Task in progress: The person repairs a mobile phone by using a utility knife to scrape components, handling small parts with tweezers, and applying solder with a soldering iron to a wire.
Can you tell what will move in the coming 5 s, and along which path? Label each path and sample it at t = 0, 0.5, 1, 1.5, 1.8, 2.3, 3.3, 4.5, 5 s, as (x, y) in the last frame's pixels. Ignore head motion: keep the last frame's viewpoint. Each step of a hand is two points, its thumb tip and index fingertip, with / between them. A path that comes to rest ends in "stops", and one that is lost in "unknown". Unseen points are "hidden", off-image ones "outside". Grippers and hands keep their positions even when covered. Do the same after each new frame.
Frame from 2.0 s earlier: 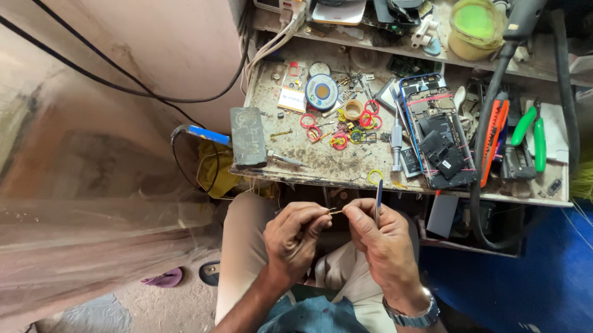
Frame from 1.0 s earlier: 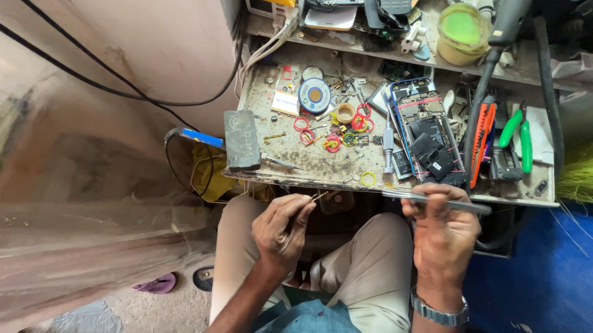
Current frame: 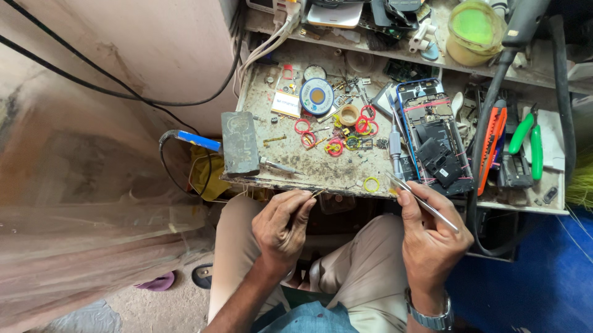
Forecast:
metal tweezers: (422, 203) (416, 204) (413, 205) (409, 206) (411, 209) (384, 207) (417, 193) (426, 162) (426, 162)
thin gold flex cable strip: (317, 193) (318, 193) (317, 193) (318, 193) (318, 193) (318, 193) (318, 194) (309, 192) (302, 189)
right hand: (404, 193)/(413, 184) (398, 196)/(407, 186) (398, 195)/(406, 187) (394, 195)/(404, 189) (395, 194)/(405, 189) (391, 221)/(377, 193) (402, 185)/(411, 180) (414, 171)/(415, 156) (414, 174)/(414, 159)

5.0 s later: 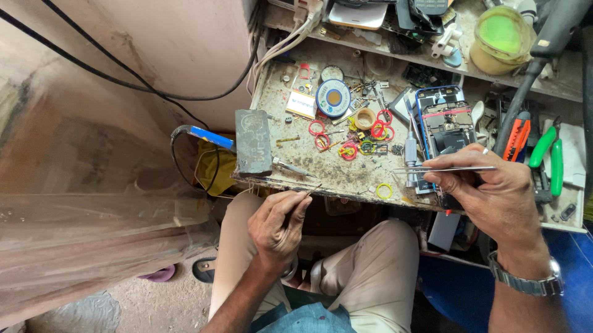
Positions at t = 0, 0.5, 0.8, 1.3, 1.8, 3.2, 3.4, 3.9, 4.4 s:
metal tweezers: (443, 169) (442, 169) (439, 166) (389, 145) (340, 139) (336, 140) (337, 140) (391, 171) (360, 197)
thin gold flex cable strip: (314, 190) (312, 189) (310, 189) (298, 182) stops
right hand: (429, 180)/(430, 165) (427, 180)/(429, 164) (426, 178)/(427, 164) (380, 164)/(374, 151) (338, 159)/(327, 146) (334, 159)/(321, 147) (336, 158)/(323, 147) (378, 169)/(384, 161) (342, 190)/(351, 184)

